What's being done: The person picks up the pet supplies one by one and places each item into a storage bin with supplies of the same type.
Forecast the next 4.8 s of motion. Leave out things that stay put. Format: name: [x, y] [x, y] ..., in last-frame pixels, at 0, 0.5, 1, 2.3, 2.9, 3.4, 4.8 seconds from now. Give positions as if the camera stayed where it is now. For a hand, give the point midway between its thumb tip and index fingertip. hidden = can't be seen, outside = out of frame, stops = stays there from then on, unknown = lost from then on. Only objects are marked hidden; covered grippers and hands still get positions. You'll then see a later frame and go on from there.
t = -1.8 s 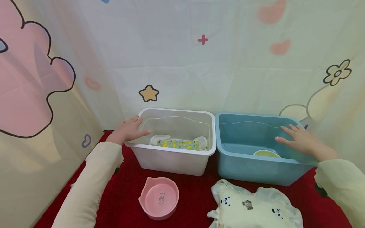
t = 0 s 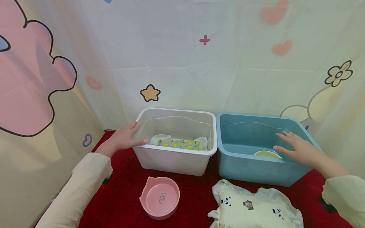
right hand: [271, 140] [270, 141] [270, 143] [265, 149] [263, 153] [261, 156] [256, 169]

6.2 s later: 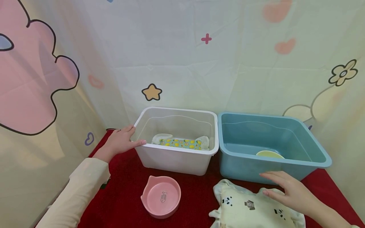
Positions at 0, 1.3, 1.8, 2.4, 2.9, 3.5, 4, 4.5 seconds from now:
right hand: [258, 179] [256, 188] [255, 191] [255, 195] [255, 197] [255, 199] stops

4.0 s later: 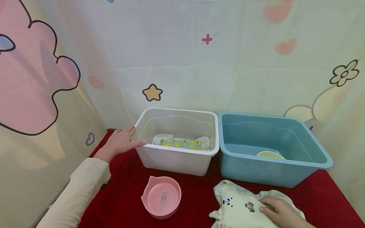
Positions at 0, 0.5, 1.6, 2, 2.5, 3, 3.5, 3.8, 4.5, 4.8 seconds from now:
right hand: [254, 201] [253, 202] [254, 199] [255, 197] [254, 196] [253, 194] [253, 192] [253, 191] [250, 188] [249, 187]

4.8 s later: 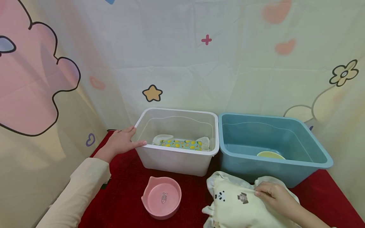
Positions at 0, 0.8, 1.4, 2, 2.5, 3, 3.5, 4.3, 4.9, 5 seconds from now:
cream ruffled pet pillow with animal prints: [253, 211] [252, 210] [251, 210] [251, 209] [250, 208] [249, 208] [249, 207] stops
right hand: [249, 187] [249, 187] [248, 186] [246, 186] [246, 184] [245, 184] [245, 182] [245, 181] stops

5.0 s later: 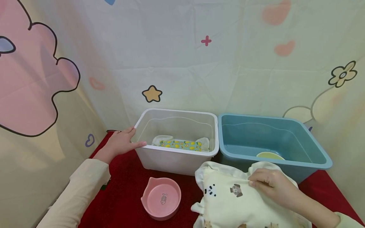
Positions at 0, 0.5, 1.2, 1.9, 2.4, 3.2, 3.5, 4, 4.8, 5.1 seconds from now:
cream ruffled pet pillow with animal prints: [249, 205] [248, 203] [248, 200] [246, 195] [246, 192] [244, 186] [243, 184] [241, 182] [239, 178] [238, 174]
right hand: [245, 179] [245, 177] [244, 174] [242, 170] [242, 167] [241, 161] [241, 160] [238, 158] [236, 154] [235, 152]

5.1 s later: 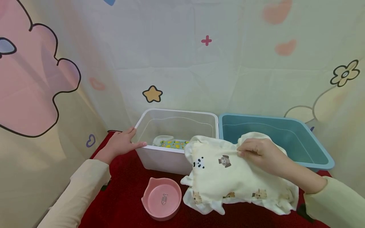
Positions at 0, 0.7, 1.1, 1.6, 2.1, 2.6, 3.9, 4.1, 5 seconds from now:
cream ruffled pet pillow with animal prints: [238, 175] [236, 171] [235, 167] [234, 166] [231, 163] [228, 159] [221, 152] [220, 151] [215, 146]
right hand: [236, 152] [234, 149] [234, 146] [232, 144] [229, 142] [227, 138] [221, 133] [220, 132] [215, 128]

